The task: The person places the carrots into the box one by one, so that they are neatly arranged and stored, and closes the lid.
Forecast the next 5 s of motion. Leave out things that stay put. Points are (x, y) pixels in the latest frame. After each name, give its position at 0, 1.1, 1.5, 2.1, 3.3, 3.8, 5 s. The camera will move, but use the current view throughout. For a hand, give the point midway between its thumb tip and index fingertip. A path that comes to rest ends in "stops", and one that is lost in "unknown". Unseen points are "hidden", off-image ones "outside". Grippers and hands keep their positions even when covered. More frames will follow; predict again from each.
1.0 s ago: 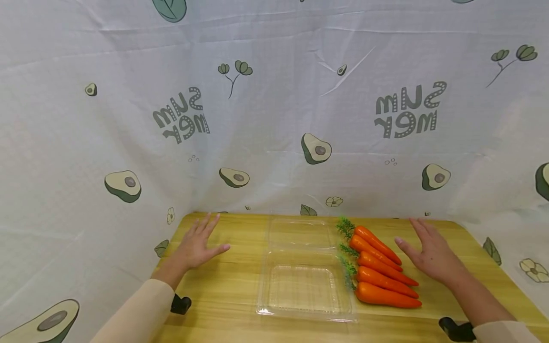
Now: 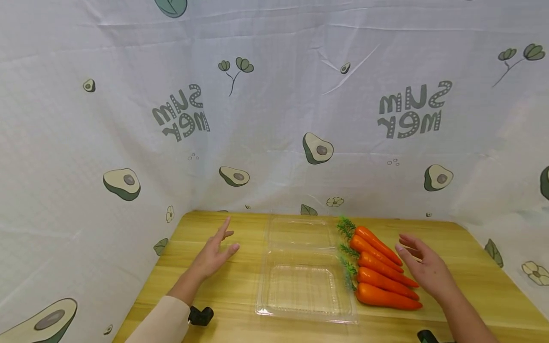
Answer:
orange carrot with green top: (384, 297) (384, 297) (384, 297) (384, 297) (374, 297) (379, 297) (376, 276)
left hand: (243, 232) (253, 240) (265, 246) (277, 248) stops
right hand: (411, 241) (385, 271) (377, 283) (372, 291) (376, 300) (382, 297) (381, 276)

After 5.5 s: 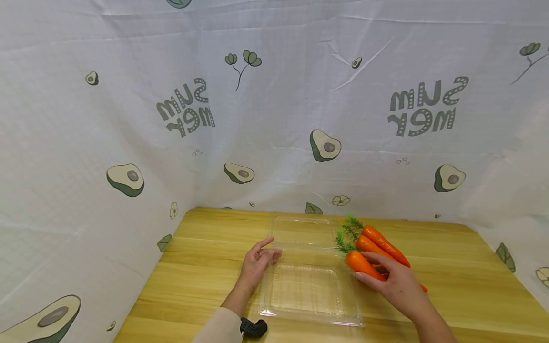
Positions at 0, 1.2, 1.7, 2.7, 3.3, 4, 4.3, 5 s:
orange carrot with green top: (367, 269) (324, 279) (311, 291) (308, 304) (313, 306) stops
right hand: (368, 267) (326, 280) (311, 294) (310, 309) (314, 301) (366, 266) (387, 266) (391, 277)

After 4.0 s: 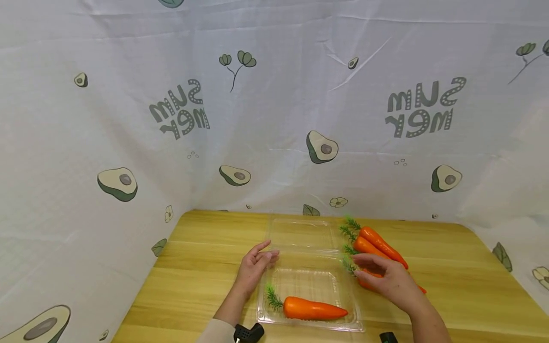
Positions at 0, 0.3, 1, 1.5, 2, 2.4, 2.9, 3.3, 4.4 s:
orange carrot with green top: (369, 282) (369, 282) (369, 282) (379, 287) (384, 283) (391, 280) (386, 270) (383, 267) (328, 276)
right hand: (364, 269) (385, 268) (389, 279) (385, 286) (389, 283) (398, 281) (397, 270) (390, 265) (334, 277)

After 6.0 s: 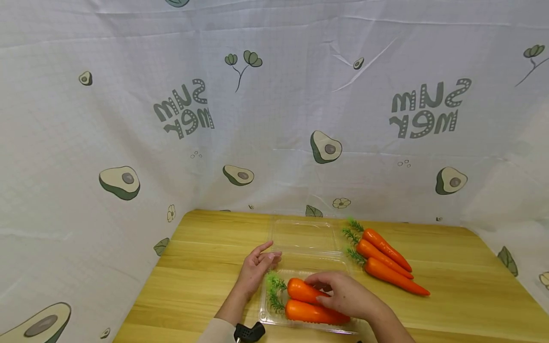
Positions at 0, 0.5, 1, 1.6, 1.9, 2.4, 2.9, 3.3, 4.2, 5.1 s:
orange carrot with green top: (393, 276) (393, 276) (393, 276) (393, 276) (393, 276) (393, 276) (393, 276) (382, 268) (384, 268) (381, 264)
right hand: (318, 296) (318, 295) (340, 271) (377, 261) (394, 262) (405, 268) (398, 273) (394, 273) (395, 273) (392, 269)

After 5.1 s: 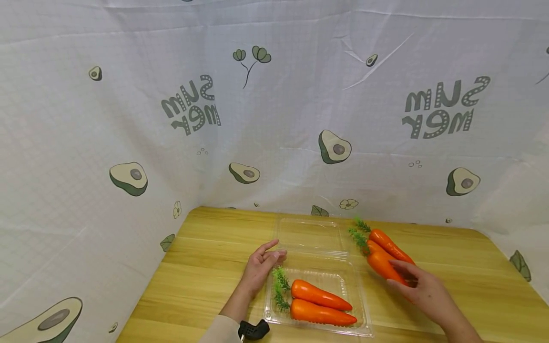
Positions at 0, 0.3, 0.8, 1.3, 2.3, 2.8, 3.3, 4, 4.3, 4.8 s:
orange carrot with green top: (389, 270) (383, 268) (374, 267) (363, 268) (346, 271) (335, 272) (323, 278) stops
right hand: (400, 272) (394, 271) (383, 271) (371, 272) (354, 275) (343, 276) (330, 282) stops

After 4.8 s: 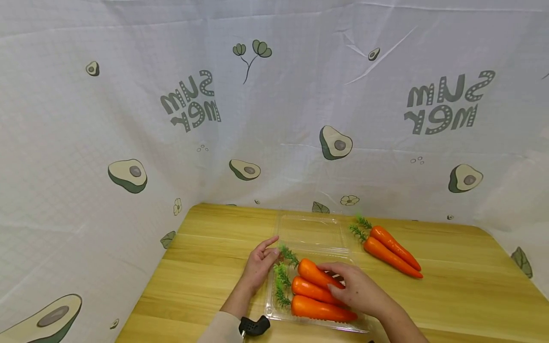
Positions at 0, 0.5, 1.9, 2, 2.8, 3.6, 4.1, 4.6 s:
right hand: (331, 282) (331, 282) (332, 277) (335, 275) (378, 258) (394, 254) (401, 249) (404, 255)

